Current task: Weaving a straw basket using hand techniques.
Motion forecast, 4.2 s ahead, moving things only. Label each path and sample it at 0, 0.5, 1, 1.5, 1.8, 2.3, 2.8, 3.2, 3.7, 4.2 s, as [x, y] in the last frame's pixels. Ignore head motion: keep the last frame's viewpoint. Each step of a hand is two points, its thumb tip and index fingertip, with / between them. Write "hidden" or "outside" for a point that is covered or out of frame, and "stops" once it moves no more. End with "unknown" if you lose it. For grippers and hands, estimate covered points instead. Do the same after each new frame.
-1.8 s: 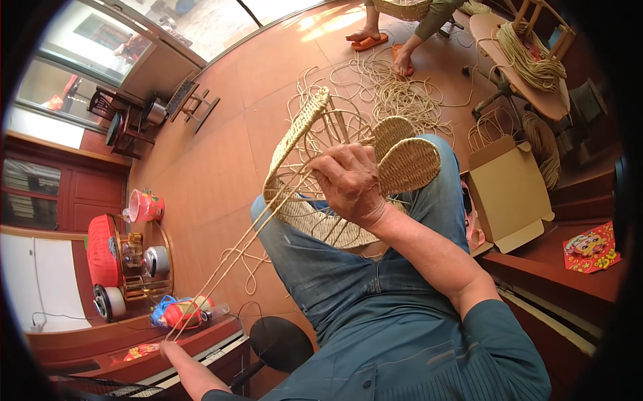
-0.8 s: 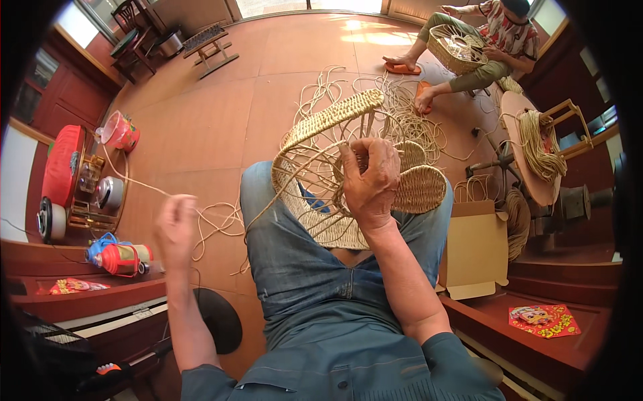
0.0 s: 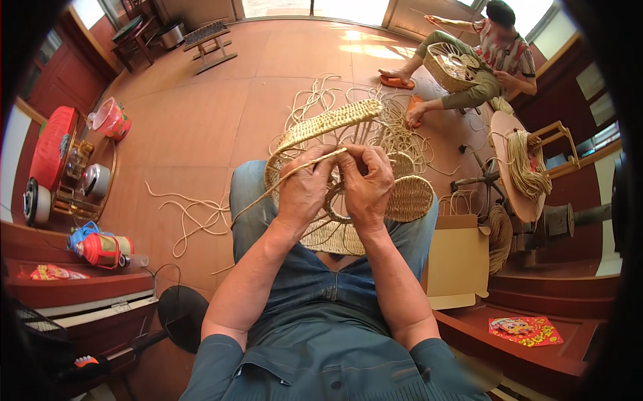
long straw weaving cord: [281, 180] [292, 162] [275, 154] [277, 152] [292, 167] [286, 146] [285, 150] [286, 162] [269, 175] [229, 193]
left hand: [334, 156]/[336, 150] [331, 152]/[335, 149] [331, 144]/[330, 143] [322, 152]/[325, 152] [341, 163]/[345, 157] [337, 140]/[338, 134] [321, 144]/[321, 114] [329, 151]/[330, 114] [213, 182]/[209, 166] [68, 238]/[68, 242]
right hand: [342, 153]/[344, 151] [343, 149]/[348, 151] [340, 156]/[342, 150] [339, 157]/[341, 153] [340, 163]/[342, 153] [338, 151]/[348, 154] [337, 158]/[338, 150] [339, 160]/[338, 150] [317, 165]/[325, 156] [354, 154]/[354, 169]

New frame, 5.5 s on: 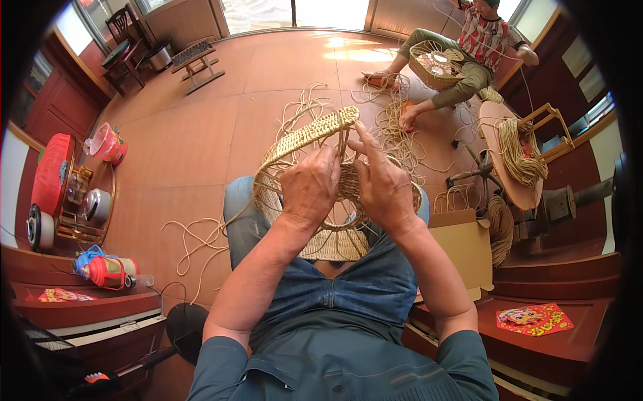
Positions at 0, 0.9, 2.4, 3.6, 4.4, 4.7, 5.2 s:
long straw weaving cord: [251, 195] [252, 185] [256, 198] [342, 158] [436, 155] [468, 193] [423, 225]
left hand: [335, 157]/[332, 160] [338, 157]/[335, 164] [338, 163]/[336, 160] [371, 169]/[366, 167] [384, 172]/[384, 168] [382, 179]/[383, 173] [368, 160]/[362, 159]
right hand: [359, 161]/[362, 122] [356, 154]/[349, 110] [354, 168]/[360, 147] [370, 150]/[366, 133] [505, 171]/[508, 161] [555, 240]/[552, 241] [521, 197]/[530, 194]

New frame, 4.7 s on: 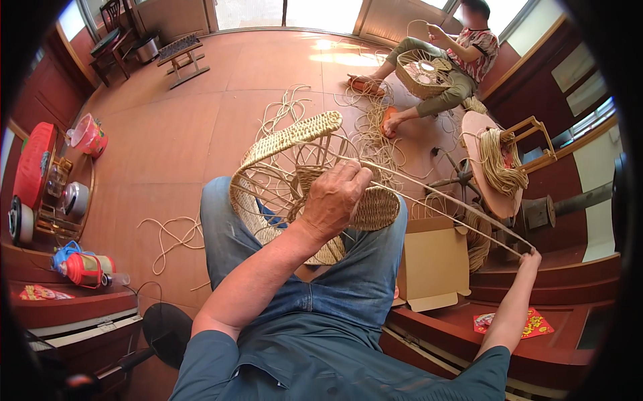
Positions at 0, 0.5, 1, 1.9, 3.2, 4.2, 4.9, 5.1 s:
long straw weaving cord: [447, 200] [401, 231] [370, 158] [436, 188] [371, 163] [362, 157] [298, 121] [332, 111]
left hand: [362, 185]/[363, 179] [348, 165]/[343, 164] [351, 171]/[349, 166] [367, 178]/[363, 173] [342, 156]/[341, 153] [331, 168]/[341, 151] [274, 110]/[275, 109] [314, 115]/[315, 114]
right hand: [533, 248]/[531, 249] [500, 206]/[509, 203] [375, 185]/[373, 161] [513, 213]/[512, 210] [345, 184]/[350, 159] [335, 180]/[343, 162] [301, 192]/[312, 158] [294, 191]/[306, 156]

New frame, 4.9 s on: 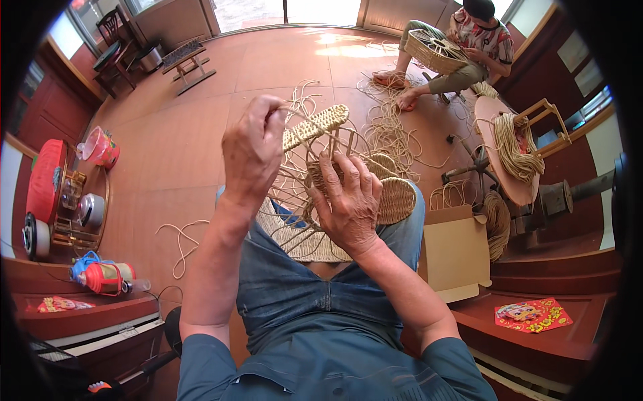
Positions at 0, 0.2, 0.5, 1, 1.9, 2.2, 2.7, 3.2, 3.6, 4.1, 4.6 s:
long straw weaving cord: [306, 118] [341, 106] [324, 109] [304, 146] [305, 148] [290, 149] [199, 195] [189, 216] [255, 205] [241, 191] [241, 176]
left hand: [281, 109]/[282, 108] [322, 111]/[324, 109] [301, 149]/[299, 120] [307, 158]/[291, 124] [303, 155]/[292, 139] [257, 145]/[252, 136] [117, 208]/[125, 208] [85, 266]/[91, 269] [179, 237]/[182, 232] [291, 174]/[283, 136] [296, 163]/[289, 131]
right hand: [316, 190]/[324, 155] [308, 189]/[318, 154] [306, 183]/[313, 155] [312, 184]/[318, 158] [313, 181]/[324, 156] [313, 183]/[324, 157] [294, 172]/[292, 167] [311, 160]/[314, 157] [316, 156]/[321, 157] [310, 167]/[312, 159] [312, 171]/[313, 160]

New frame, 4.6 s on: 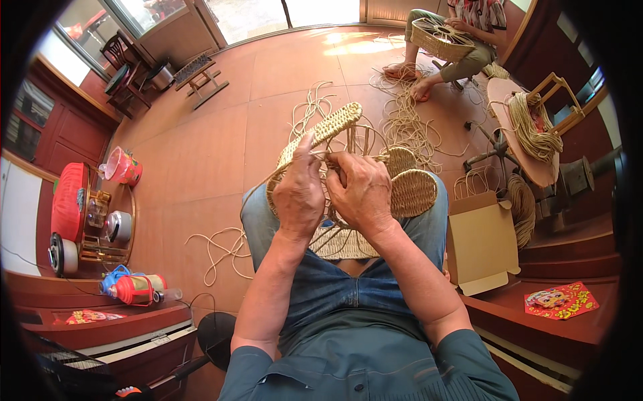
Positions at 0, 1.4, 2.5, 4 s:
long straw weaving cord: [263, 181] [375, 168] [396, 149] [334, 150]
left hand: [316, 164]/[305, 133] [281, 231]/[284, 222] [354, 175]/[353, 168] [343, 168]/[346, 162]
right hand: [332, 170]/[332, 159] [384, 143]/[373, 154] [413, 119]/[396, 132] [357, 152]/[357, 108]

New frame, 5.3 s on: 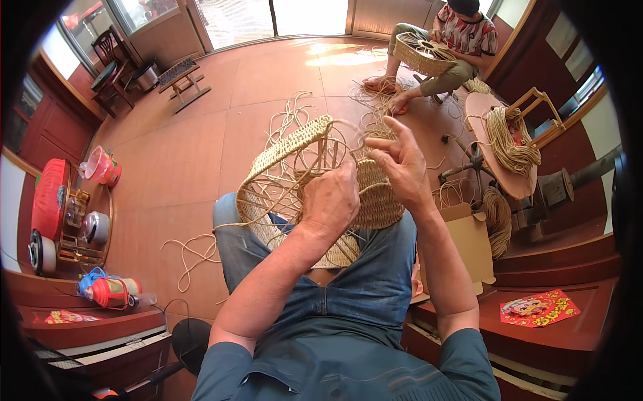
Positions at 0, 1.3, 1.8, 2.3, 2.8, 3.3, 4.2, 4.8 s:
long straw weaving cord: [347, 128] [448, 175] [451, 223] [365, 156] [372, 148] [411, 161] [367, 187] [365, 155]
left hand: [351, 176]/[347, 177] [360, 181]/[364, 174] [352, 167]/[348, 165] [347, 163]/[343, 164] [350, 173]/[348, 167] [368, 174]/[364, 169] [345, 165]/[337, 163] [338, 154]/[337, 142]
right hand: [371, 150]/[379, 123] [531, 192]/[533, 198] [510, 206]/[514, 204] [386, 175]/[377, 166] [356, 160]/[349, 143] [455, 165]/[458, 163] [388, 189]/[383, 171] [340, 181]/[341, 162]

